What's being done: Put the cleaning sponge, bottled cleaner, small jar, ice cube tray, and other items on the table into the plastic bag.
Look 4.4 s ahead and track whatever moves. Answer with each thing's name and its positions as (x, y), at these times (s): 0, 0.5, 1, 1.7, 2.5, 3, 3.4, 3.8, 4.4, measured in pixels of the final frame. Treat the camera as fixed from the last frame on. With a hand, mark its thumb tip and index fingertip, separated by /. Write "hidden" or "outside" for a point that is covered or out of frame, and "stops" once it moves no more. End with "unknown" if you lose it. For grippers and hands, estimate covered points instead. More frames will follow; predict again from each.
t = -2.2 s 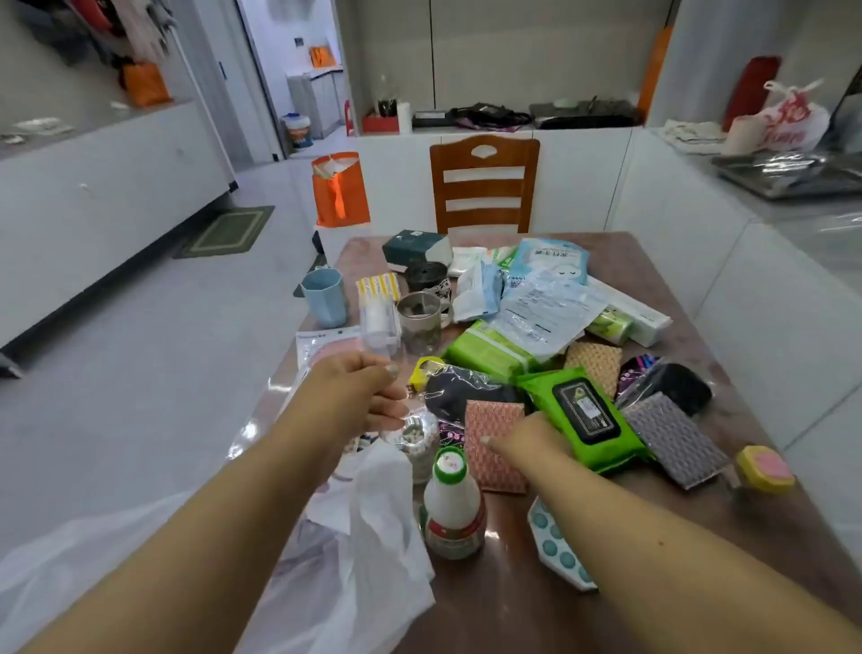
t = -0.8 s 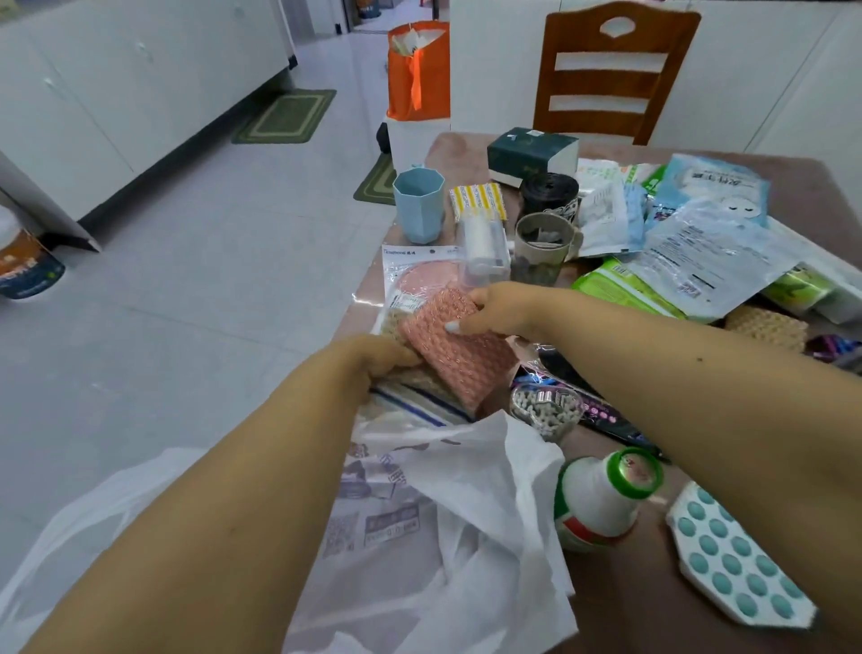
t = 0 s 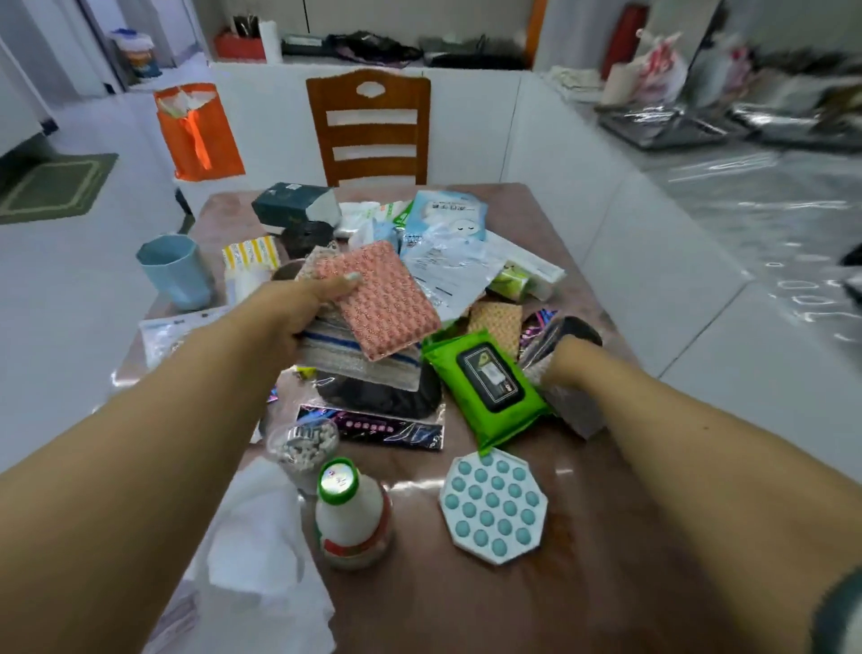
white plastic bag with cartoon face: (242, 580) (242, 580) (242, 580) (242, 580) (242, 580) outside outside outside outside
pink scouring sponge: (379, 299) (382, 329) (376, 333) (328, 268) outside hidden hidden hidden hidden
purple scouring sponge: (572, 401) (553, 308) (419, 308) (372, 300) outside hidden hidden hidden hidden
tan scouring sponge: (496, 325) (496, 325) (492, 324) (430, 279) outside (153, 651) (156, 634) outside outside
blue-striped and gold scouring pads: (353, 353) (350, 377) (402, 370) (371, 355) outside outside outside outside outside
white cleaner bottle with green cap: (352, 516) (352, 516) (352, 516) (352, 516) (352, 516) (352, 516) (352, 516) (344, 518) outside
left hand: (366, 282)/(351, 297) (379, 311)/(351, 324) (413, 298)/(398, 313) (372, 272)/(370, 295) outside (49, 593)/(49, 574) (80, 500)/(79, 504) outside outside
right hand: (537, 389)/(555, 366) (529, 271)/(552, 271) (503, 288)/(521, 301) (424, 258)/(421, 257) outside outside/(142, 604) (111, 607)/(212, 553) (301, 466)/(344, 465) outside/(62, 601)

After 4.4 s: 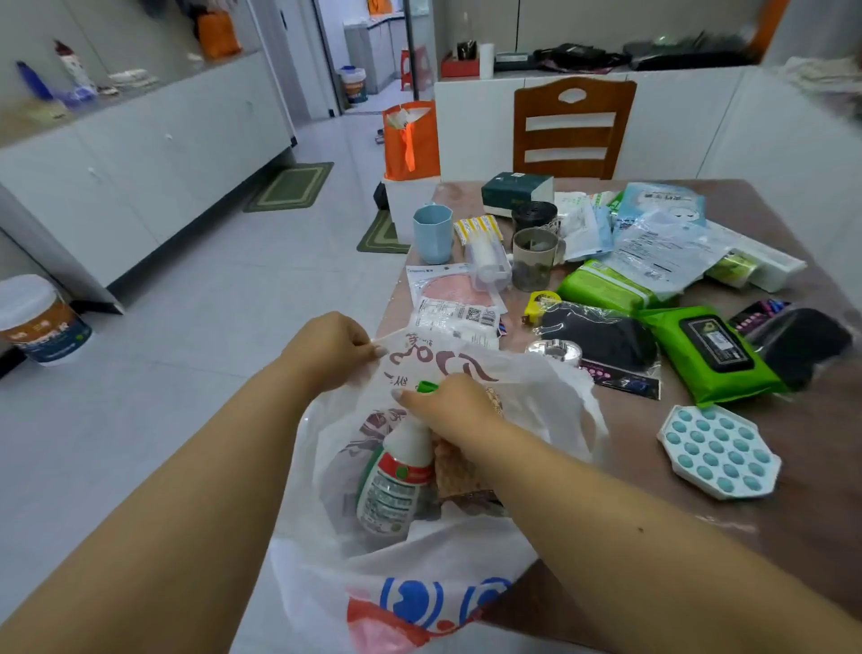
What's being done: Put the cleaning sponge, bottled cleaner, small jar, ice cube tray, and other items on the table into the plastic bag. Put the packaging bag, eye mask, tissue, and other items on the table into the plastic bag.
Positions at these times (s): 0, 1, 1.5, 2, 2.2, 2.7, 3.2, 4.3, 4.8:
white plastic bag with cartoon face: (431, 506) (440, 519) (423, 522) (427, 516) (428, 515) (436, 498) (447, 504) (479, 412) (479, 412)
white cleaner bottle with green cap: (397, 472) (376, 442) stops
clear jar of cotton swabs: (554, 355) (467, 321) (368, 508) (369, 507) (369, 507) (369, 507) (369, 507) (369, 507) hidden
white and teal ice cube tray: (719, 450) (719, 450) (719, 450) (719, 450) (719, 450) (719, 450) (652, 430) (428, 497) hidden
left hand: (384, 345)/(360, 368) (392, 336)/(376, 364) (381, 345)/(363, 371) (392, 352)/(379, 375) (412, 352)/(399, 369) (456, 307)/(428, 317) (464, 299)/(453, 324) (449, 274)/(422, 285) unknown
right hand: (391, 393)/(419, 404) (483, 294)/(504, 281) (360, 521)/(368, 473) (391, 423)/(401, 410) (525, 307)/(541, 322) (630, 370)/(676, 381) (638, 380)/(668, 403) (506, 289)/(520, 299) unknown

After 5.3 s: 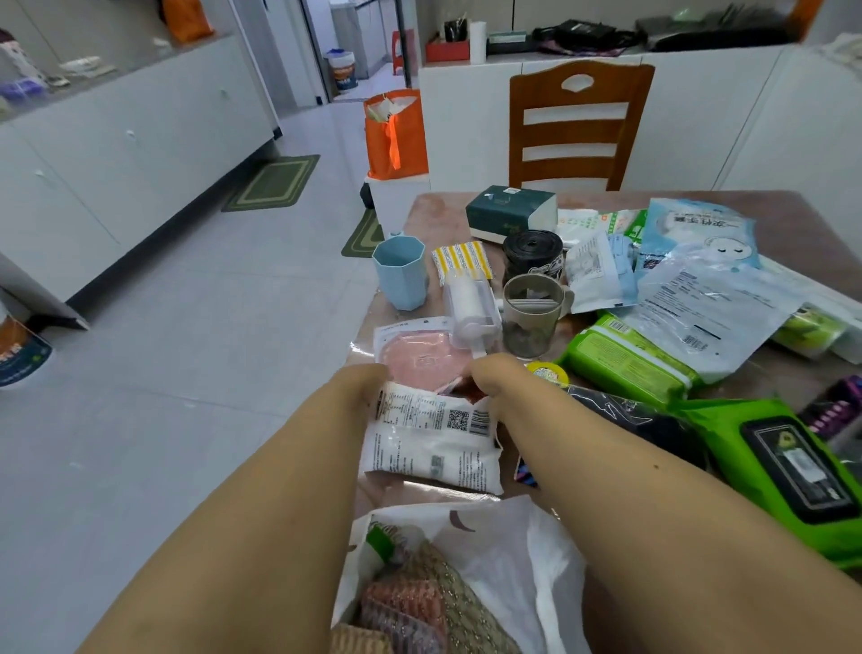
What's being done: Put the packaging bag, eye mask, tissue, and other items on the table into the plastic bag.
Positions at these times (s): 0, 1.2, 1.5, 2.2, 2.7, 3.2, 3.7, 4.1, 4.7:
black eye mask in clear packet: (633, 425) (543, 350) (474, 352) (330, 357) (405, 338) hidden hidden hidden hidden
black eye mask in clear packet: hidden hidden hidden (430, 356) (495, 285) (526, 351) (659, 350) (675, 367) (633, 296)
black eye mask in clear packet: (838, 411) (838, 411) (838, 411) (838, 411) (838, 411) (838, 411) outside (829, 420) (671, 367)
left hand: (391, 379)/(397, 389) (403, 334)/(426, 351) unknown
right hand: (462, 376)/(463, 375) (551, 297)/(550, 317) unknown

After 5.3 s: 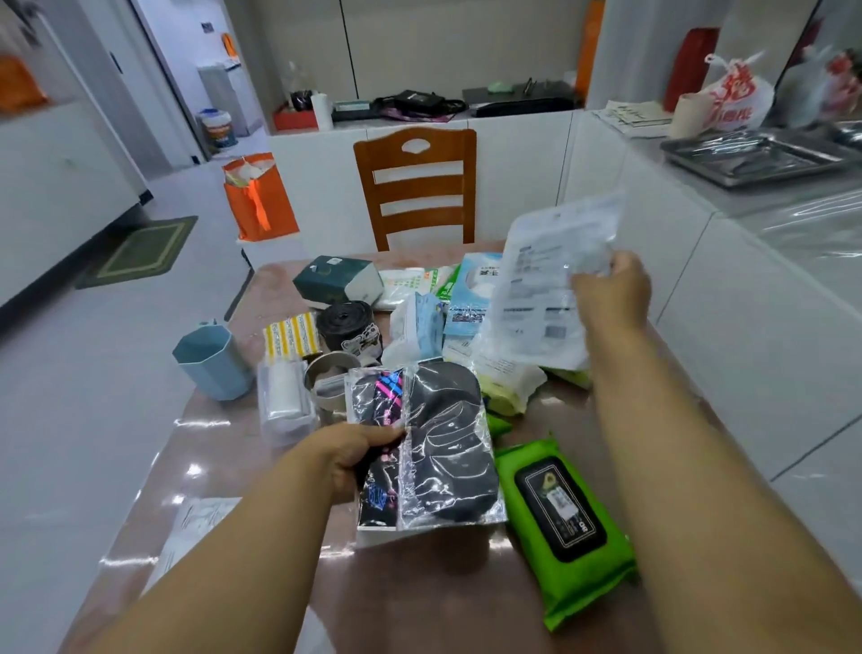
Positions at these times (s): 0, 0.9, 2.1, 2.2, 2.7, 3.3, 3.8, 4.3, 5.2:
white plastic bag with cartoon face: (317, 636) (317, 636) (317, 636) (317, 636) (317, 636) outside outside outside outside
black eye mask in clear packet: (434, 442) (391, 479) hidden hidden hidden hidden hidden hidden hidden
white printed flat packet: (552, 283) (477, 460) (456, 602) (438, 610) outside outside hidden outside outside
blue disposable glove packet: (478, 293) (494, 294) (444, 450) (428, 446) (226, 512) outside outside outside (384, 645)
left hand: (413, 440)/(404, 450) (447, 422)/(449, 418) (413, 468)/(402, 466) (383, 473)/(374, 471) outside outside outside outside outside
right hand: (575, 272)/(587, 261) (515, 296)/(529, 307) (470, 484)/(482, 469) (450, 462)/(446, 467) (166, 614)/(196, 594) outside unknown

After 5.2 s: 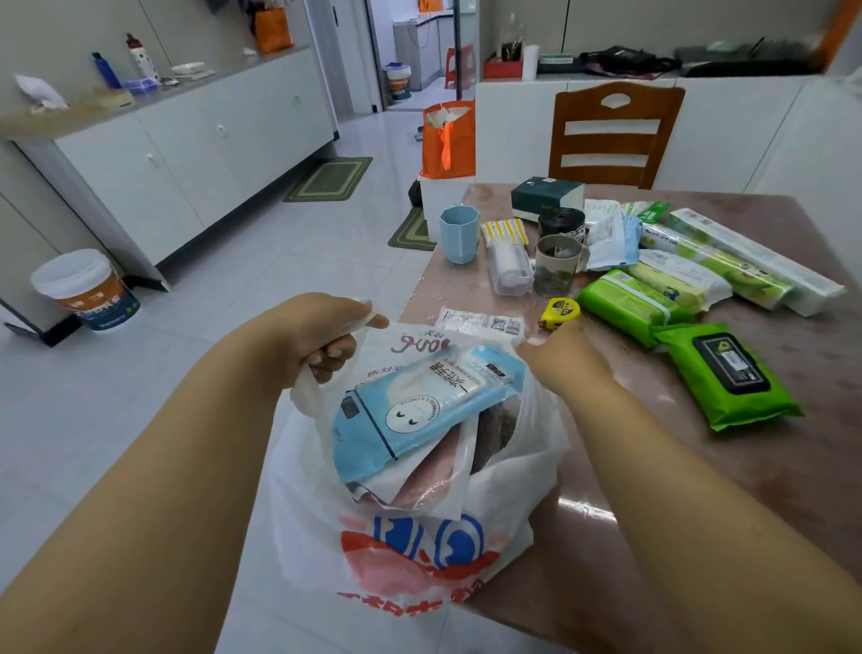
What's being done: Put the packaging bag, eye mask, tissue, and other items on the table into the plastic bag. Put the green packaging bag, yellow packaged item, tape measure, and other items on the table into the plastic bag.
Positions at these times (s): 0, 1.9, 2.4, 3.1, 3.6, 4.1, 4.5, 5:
white plastic bag with cartoon face: (418, 479) (567, 462) (606, 398) stops
green and white glove packet: (626, 212) (626, 212) (626, 212) (623, 203) (715, 126) (683, 132) (659, 199) (654, 213)
left hand: (370, 303)/(388, 330) (570, 351)/(539, 337) unknown

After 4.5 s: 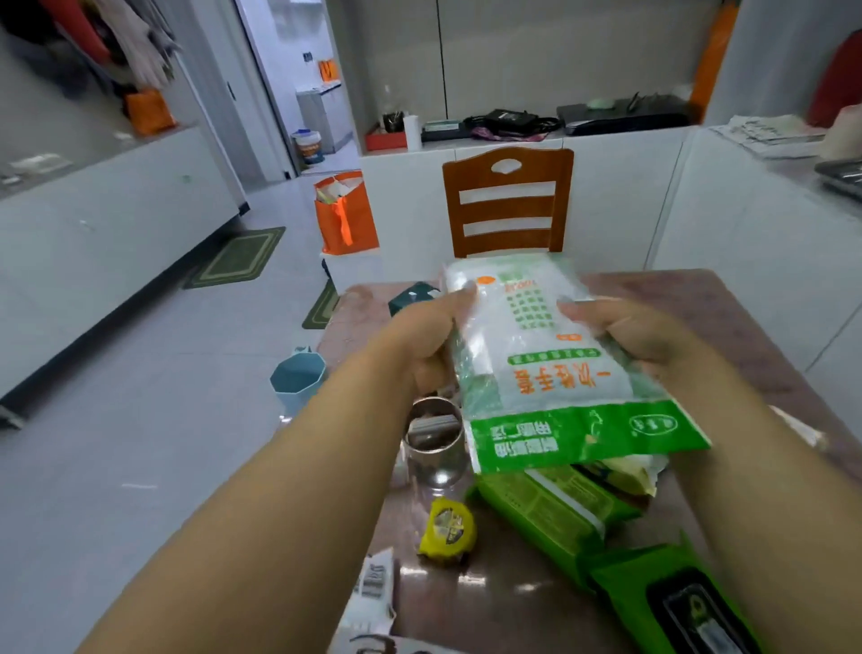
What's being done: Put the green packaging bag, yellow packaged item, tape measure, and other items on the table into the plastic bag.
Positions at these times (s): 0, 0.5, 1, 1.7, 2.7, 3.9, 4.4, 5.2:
white plastic bag with cartoon face: (391, 645) (391, 645) (391, 645) (391, 645) outside outside outside outside
green and white glove packet: (555, 364) (559, 366) (558, 384) (558, 410) outside outside stops
yellow striped sponge: (387, 366) (393, 364) (385, 334) (572, 324) outside (436, 624) stops
left hand: (478, 294)/(499, 309) (394, 366)/(371, 363) (389, 345)/(375, 353) (513, 317)/(510, 297) outside outside (646, 613)/(599, 636) (331, 634)/outside
right hand: (550, 296)/(548, 338) (555, 317)/(537, 316) (574, 316)/(550, 332) (565, 320)/(551, 317) outside outside outside outside

